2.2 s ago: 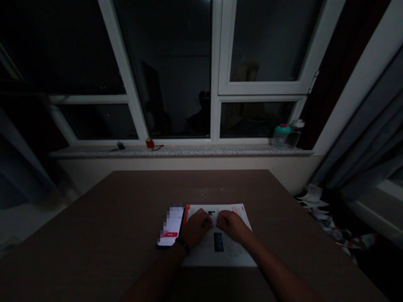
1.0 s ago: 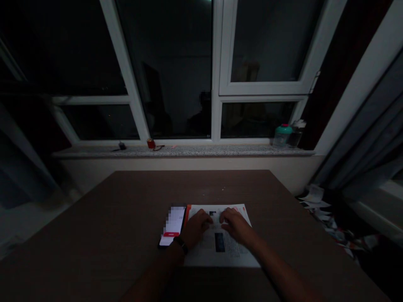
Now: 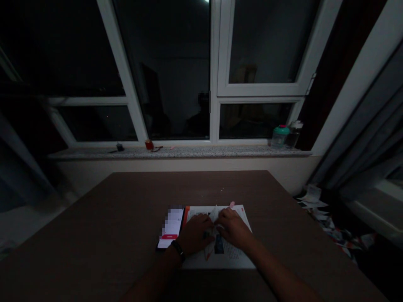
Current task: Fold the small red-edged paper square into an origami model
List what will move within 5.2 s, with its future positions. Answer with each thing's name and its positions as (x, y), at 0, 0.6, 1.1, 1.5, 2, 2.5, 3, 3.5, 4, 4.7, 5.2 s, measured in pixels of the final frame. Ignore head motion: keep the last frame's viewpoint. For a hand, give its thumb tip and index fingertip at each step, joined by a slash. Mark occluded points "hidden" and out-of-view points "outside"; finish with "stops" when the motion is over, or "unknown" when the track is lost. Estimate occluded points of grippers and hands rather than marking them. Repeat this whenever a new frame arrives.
left hand: (213, 240)/(215, 230) (214, 237)/(214, 227) (214, 237)/(214, 226) (218, 247)/(214, 228) (219, 238)/(214, 227) (209, 230)/(211, 224) (208, 234)/(209, 226) (207, 231)/(208, 222) (211, 231)/(212, 227) (210, 225)/(210, 226) (211, 226)/(210, 226)
right hand: (219, 229)/(216, 224) (226, 217)/(224, 220) (217, 231)/(215, 223) (219, 240)/(214, 224) (217, 240)/(214, 221) (219, 233)/(212, 224) (220, 227)/(215, 223) (222, 221)/(220, 217) (216, 231)/(216, 229) (217, 224)/(217, 228) (218, 226)/(217, 229)

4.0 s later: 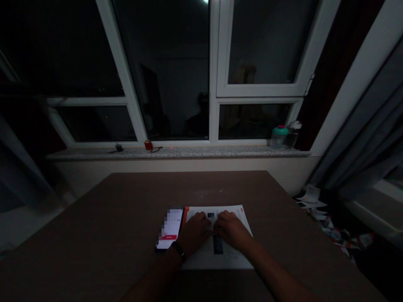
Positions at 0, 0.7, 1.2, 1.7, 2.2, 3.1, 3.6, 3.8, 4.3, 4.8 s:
right hand: (216, 231)/(216, 230) (216, 225)/(217, 229) (217, 227)/(216, 229) (221, 229)/(218, 231) (218, 226)/(222, 228) (216, 225)/(222, 228) (216, 225)/(222, 228) (219, 226)/(224, 226) (221, 224)/(218, 228) (218, 225)/(217, 226)

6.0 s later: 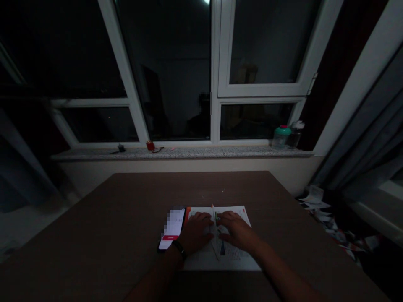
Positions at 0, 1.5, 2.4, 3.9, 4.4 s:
left hand: (211, 237)/(214, 227) (210, 232)/(210, 227) (214, 234)/(212, 233) (213, 229)/(213, 226) (213, 229)/(213, 228)
right hand: (221, 238)/(216, 227) (220, 235)/(212, 224) (219, 234)/(218, 230) (218, 228)/(218, 226) (217, 229)/(217, 226)

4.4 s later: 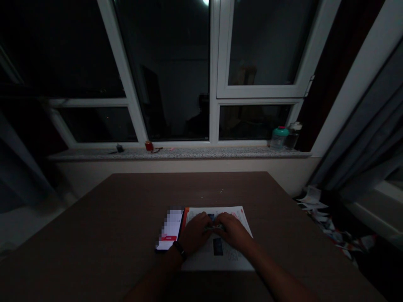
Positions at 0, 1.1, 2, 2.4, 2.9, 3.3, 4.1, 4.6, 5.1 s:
folded printed origami paper: (213, 228) (214, 229) (212, 228) (213, 229) (213, 229) (212, 227) (214, 230) (214, 240) (214, 240)

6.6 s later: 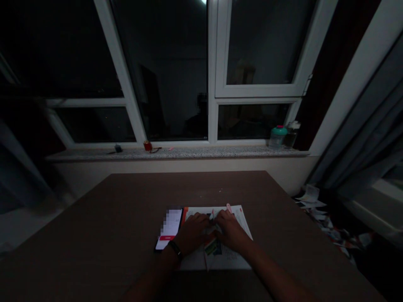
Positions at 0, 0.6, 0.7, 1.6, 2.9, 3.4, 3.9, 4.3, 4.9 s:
left hand: (214, 235)/(213, 230) (213, 235)/(210, 233) (214, 235)/(210, 232) (213, 235)/(215, 225) (214, 233)/(215, 220) (214, 232)/(215, 218) (213, 234)/(213, 217) (212, 231)/(213, 220) (214, 233)/(212, 223)
right hand: (218, 233)/(213, 226) (218, 232)/(213, 223) (218, 233)/(213, 223) (217, 231)/(212, 216) (215, 229)/(213, 225) (216, 230)/(214, 227) (217, 235)/(212, 225) stops

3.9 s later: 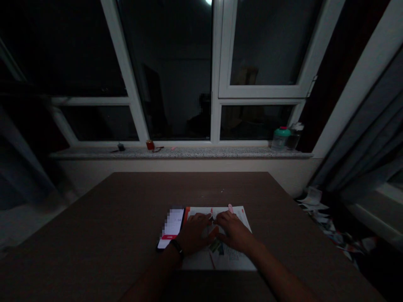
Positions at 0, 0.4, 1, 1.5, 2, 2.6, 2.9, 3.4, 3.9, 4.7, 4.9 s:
folded printed origami paper: (213, 240) (213, 240) (212, 240) (214, 249) (214, 248) (214, 240) (213, 239) (213, 236) stops
left hand: (215, 235)/(215, 217) (214, 232)/(214, 220) (215, 233)/(214, 223) (212, 247)/(214, 229) (212, 246)/(215, 228) (211, 232)/(212, 227) (213, 234)/(212, 226) (213, 230)/(212, 228) (208, 228)/(204, 229) (215, 228)/(208, 225) (213, 229)/(210, 217)
right hand: (218, 236)/(214, 225) (217, 234)/(213, 226) (218, 235)/(211, 223) (218, 239)/(212, 230) (218, 238)/(212, 228) (217, 230)/(213, 228) (216, 232)/(212, 227) (217, 233)/(215, 228) (218, 230)/(217, 232) (215, 228)/(217, 220) (216, 225)/(219, 221)

